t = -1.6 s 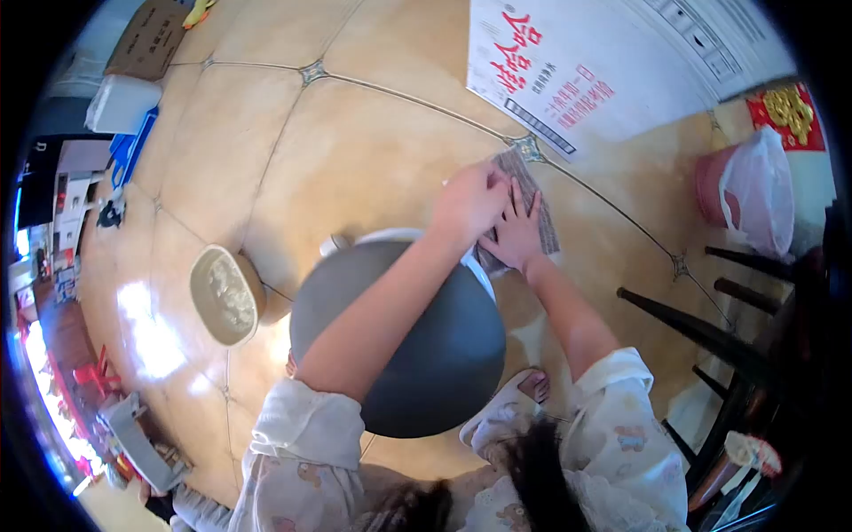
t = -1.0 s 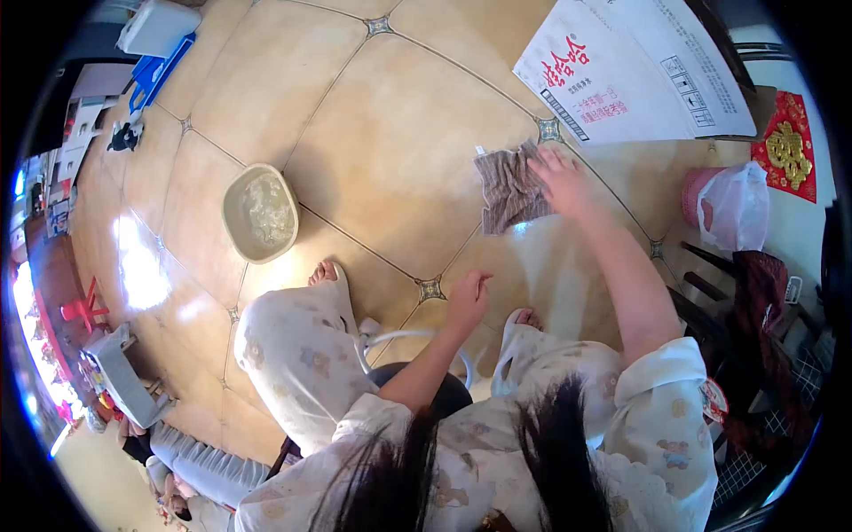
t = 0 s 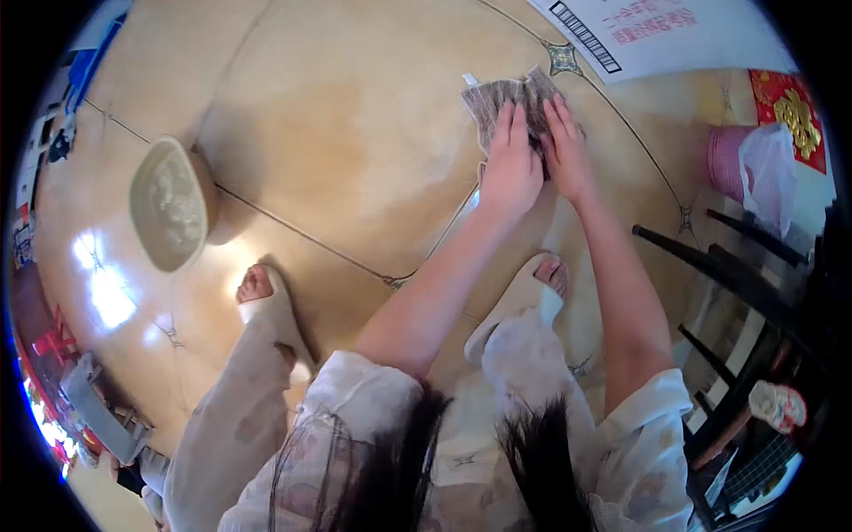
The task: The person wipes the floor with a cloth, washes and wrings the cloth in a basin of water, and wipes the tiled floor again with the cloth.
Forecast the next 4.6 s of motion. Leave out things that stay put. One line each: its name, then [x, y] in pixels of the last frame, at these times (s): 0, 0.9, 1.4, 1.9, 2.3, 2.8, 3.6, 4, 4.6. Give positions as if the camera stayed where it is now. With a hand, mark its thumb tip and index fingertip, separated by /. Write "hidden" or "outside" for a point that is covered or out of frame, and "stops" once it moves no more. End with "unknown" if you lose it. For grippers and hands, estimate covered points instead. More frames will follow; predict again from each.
brown striped cloth: [519, 117] [359, 307] [342, 310] [272, 180] [237, 101] [249, 56] [406, 334] [420, 320] [422, 224]
left hand: [531, 150]/[516, 108] [369, 320]/[352, 297] [354, 322]/[334, 300] [286, 189]/[266, 160] [246, 106]/[231, 85] [252, 68]/[241, 43] [410, 354]/[414, 328] [421, 343]/[427, 315] [428, 248]/[434, 216]
right hand: [547, 132]/[546, 101] [372, 311]/[358, 280] [361, 317]/[340, 294] [297, 179]/[282, 148] [258, 96]/[246, 73] [261, 57]/[256, 30] [414, 341]/[424, 317] [426, 329]/[438, 308] [437, 235]/[458, 202]

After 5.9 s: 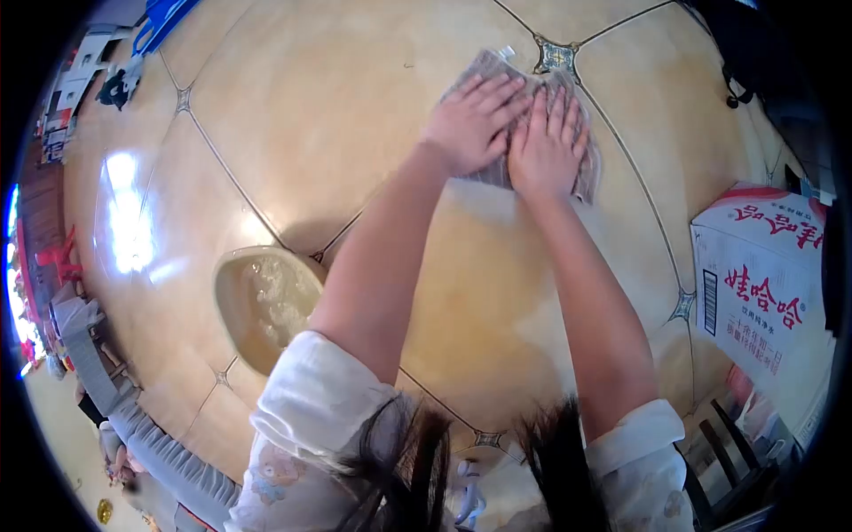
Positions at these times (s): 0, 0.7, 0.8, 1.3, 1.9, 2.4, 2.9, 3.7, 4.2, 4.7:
brown striped cloth: [519, 130] [471, 212] [477, 260] [488, 401] [500, 420] [566, 373] [573, 362] [585, 312] [604, 259] [649, 132]
left hand: [506, 132]/[527, 95] [454, 229]/[448, 184] [462, 277]/[459, 234] [476, 414]/[479, 393] [489, 430]/[493, 410] [552, 381]/[567, 357] [557, 378]/[575, 351] [576, 332]/[579, 280] [601, 274]/[600, 223] [650, 139]/[641, 98]
right hand: [520, 122]/[543, 89] [466, 223]/[471, 176] [471, 269]/[479, 226] unknown

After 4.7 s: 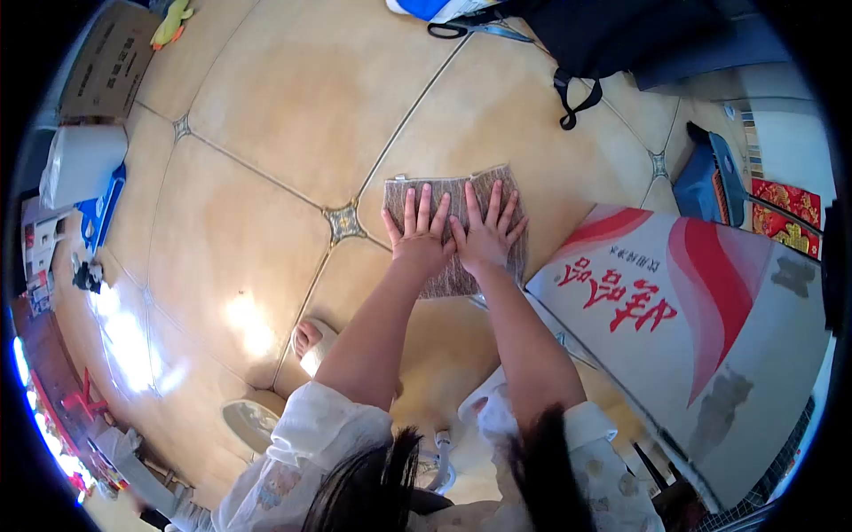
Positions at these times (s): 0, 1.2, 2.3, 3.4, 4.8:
brown striped cloth: [455, 231] [481, 92] [435, 320] [378, 253] hidden
left hand: [456, 240]/[444, 197] [476, 100]/[471, 65] [428, 340]/[421, 311] unknown

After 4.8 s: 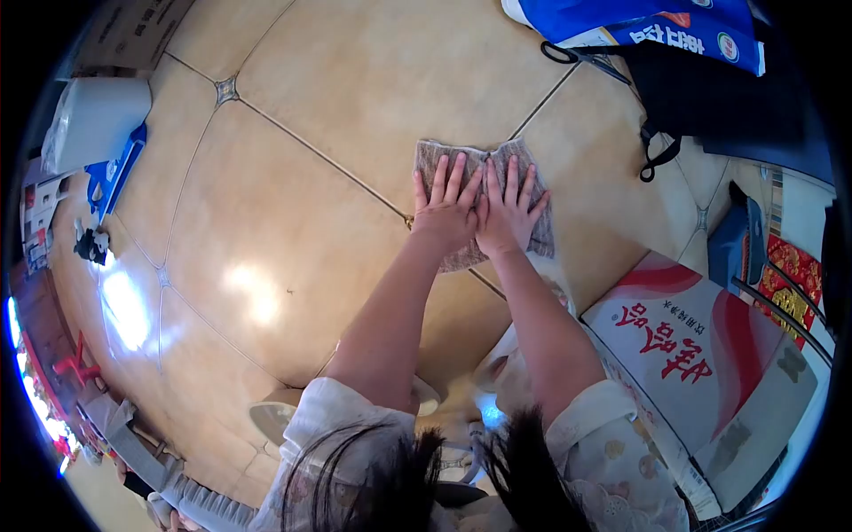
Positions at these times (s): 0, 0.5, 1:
brown striped cloth: hidden [490, 144] [481, 86]

